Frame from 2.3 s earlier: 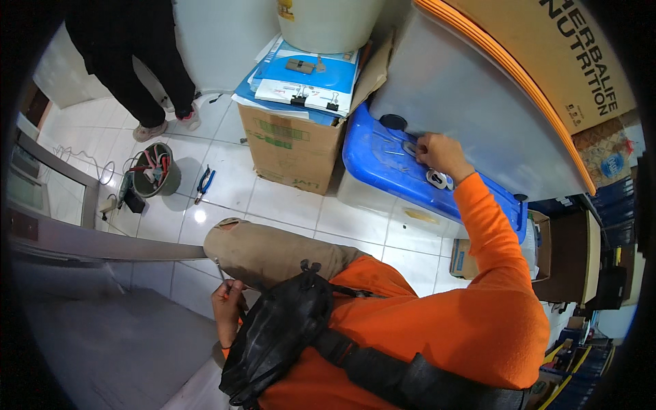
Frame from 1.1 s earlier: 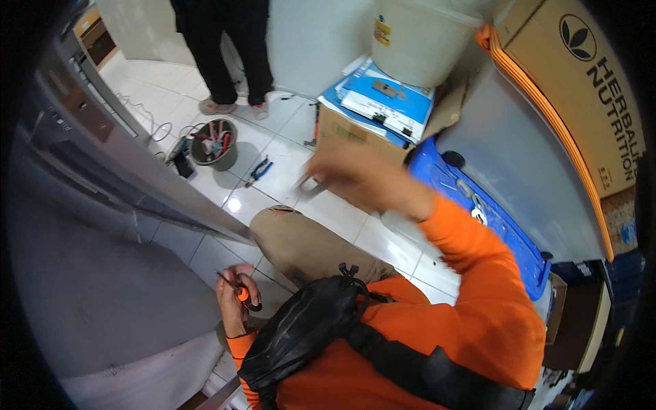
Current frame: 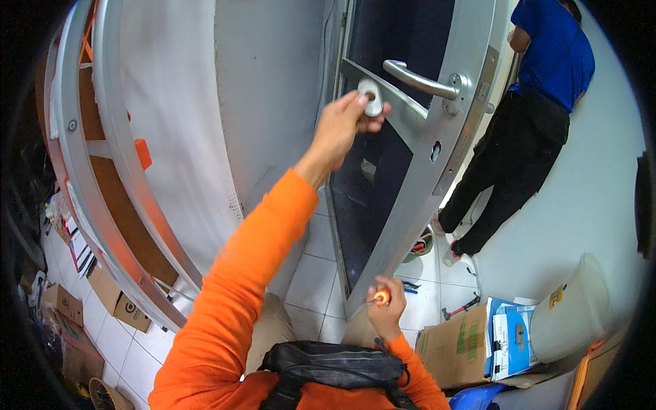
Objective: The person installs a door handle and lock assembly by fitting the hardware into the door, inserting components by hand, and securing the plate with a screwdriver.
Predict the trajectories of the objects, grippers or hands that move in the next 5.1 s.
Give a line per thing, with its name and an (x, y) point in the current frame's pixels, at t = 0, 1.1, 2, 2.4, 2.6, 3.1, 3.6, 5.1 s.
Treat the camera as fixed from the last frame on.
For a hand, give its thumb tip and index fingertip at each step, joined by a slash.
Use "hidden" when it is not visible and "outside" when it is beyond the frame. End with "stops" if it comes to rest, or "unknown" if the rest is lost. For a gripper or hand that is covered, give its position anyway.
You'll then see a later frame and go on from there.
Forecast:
silver oval handle cover plate: (370, 97) (399, 63) (398, 74) (405, 68) (399, 65) (398, 63) (400, 65) hidden
orange and black screwdriver: (380, 298) (357, 306) stops
left hand: (365, 94)/(378, 97) (388, 67)/(407, 66) (386, 74)/(402, 71) (390, 72)/(405, 69) (385, 68)/(397, 62) (386, 67)/(399, 61) (385, 57)/(400, 62) (474, 136)/(450, 81)
right hand: (371, 289)/(379, 278) (362, 314)/(368, 307) stops

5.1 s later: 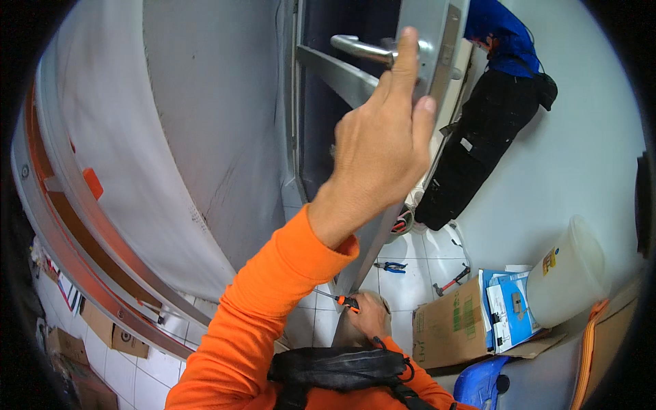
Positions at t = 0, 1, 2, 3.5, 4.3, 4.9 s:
silver oval handle cover plate: hidden (374, 53) (375, 56) (384, 52) (399, 56) (402, 58)
orange and black screwdriver: (341, 300) (339, 299) (340, 299) (339, 299) (476, 136) (459, 134)
aluminium-framed glass door: (359, 92) (359, 92) (359, 92) (359, 92) (359, 92) (390, 134)
left hand: (438, 102)/(403, 44) (387, 86)/(363, 35) (364, 68)/(380, 26) (382, 73)/(361, 45) (395, 78)/(390, 29) (391, 80)/(417, 36)
right hand: (351, 307)/(355, 297) (349, 309)/(351, 297) (349, 309)/(353, 297) (349, 308)/(352, 297) (442, 129)/(450, 114) (416, 113)/(416, 107)

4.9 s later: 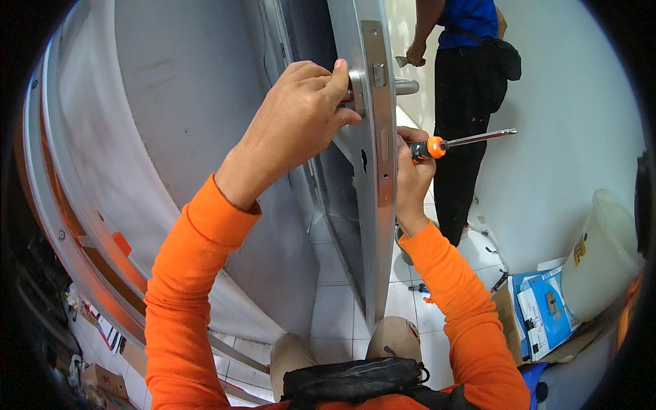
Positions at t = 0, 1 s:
silver oval handle cover plate: (355, 92) (262, 112)
orange and black screwdriver: (443, 146) (407, 84)
aluminium-framed glass door: (357, 169) (297, 185)
left hand: (353, 116)/(360, 66) (259, 130)/(253, 111)
right hand: (394, 138)/(395, 131) (345, 97)/(340, 79)

